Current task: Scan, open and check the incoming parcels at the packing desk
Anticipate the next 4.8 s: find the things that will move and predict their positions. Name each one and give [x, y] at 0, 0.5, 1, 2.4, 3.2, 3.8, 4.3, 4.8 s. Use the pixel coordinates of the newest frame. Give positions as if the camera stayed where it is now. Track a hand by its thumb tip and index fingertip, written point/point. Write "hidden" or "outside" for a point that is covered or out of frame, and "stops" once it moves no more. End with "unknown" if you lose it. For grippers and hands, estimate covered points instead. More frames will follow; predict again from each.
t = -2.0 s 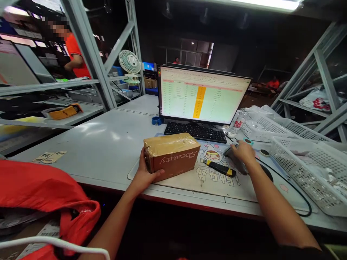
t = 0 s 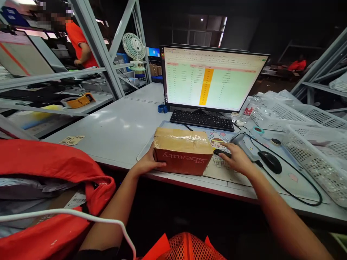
brown cardboard shipping box: [183, 152] [180, 151] [180, 152] [176, 138] [175, 141] [184, 145] [184, 149] [181, 148]
black and yellow utility knife: [223, 153] [228, 150] [229, 152] [223, 152] [197, 145] [222, 142] [198, 138] [232, 146]
left hand: [167, 164]/[165, 146] [167, 163]/[164, 145] [169, 164]/[165, 146] [174, 151]/[174, 121] [171, 151]/[171, 123] [174, 156]/[158, 124] [171, 160]/[158, 128] [162, 159]/[154, 135]
right hand: [222, 153]/[220, 146] [215, 136]/[220, 145] [212, 140]/[220, 149] [216, 148]/[213, 133] [204, 165]/[195, 144] [220, 146]/[206, 133] [195, 144]/[183, 134] [232, 152]/[226, 144]

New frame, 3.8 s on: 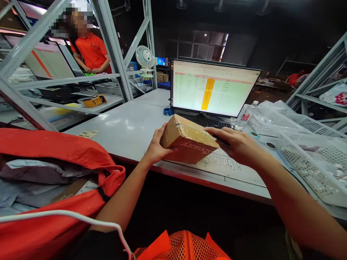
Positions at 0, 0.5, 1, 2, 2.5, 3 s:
brown cardboard shipping box: [189, 140] [188, 144] [185, 145] [175, 147] [177, 143] [179, 146]
black and yellow utility knife: [220, 137] [200, 134] [230, 146] [231, 157] stops
left hand: [180, 149]/[168, 122] [177, 153]/[166, 126] [169, 151]/[161, 133] [178, 123]/[176, 127] [188, 121]/[180, 126] [183, 121]/[175, 124]
right hand: [218, 140]/[207, 129] [198, 139]/[188, 131] [230, 151]/[225, 144] [179, 146]/[183, 138] [180, 138]/[184, 130] [182, 161]/[181, 151]

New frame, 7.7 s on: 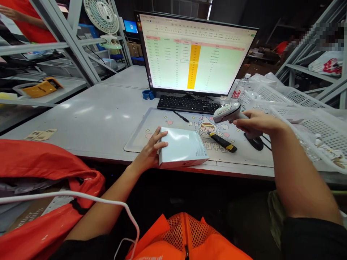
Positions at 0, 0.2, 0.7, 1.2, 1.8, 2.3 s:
grey handheld barcode scanner: [230, 113] [230, 118] [226, 121] [218, 122] [220, 117] [224, 118]
left hand: [164, 151]/[167, 145] [154, 148]/[163, 139] [201, 148]/[198, 134] [201, 151]/[204, 139] [202, 152]/[203, 139] [168, 163]/[164, 137]
right hand: [230, 124]/[241, 126] [231, 130]/[241, 128] [226, 131]/[231, 131] [222, 133]/[228, 131] [220, 123]/[222, 124] [219, 120]/[224, 115]

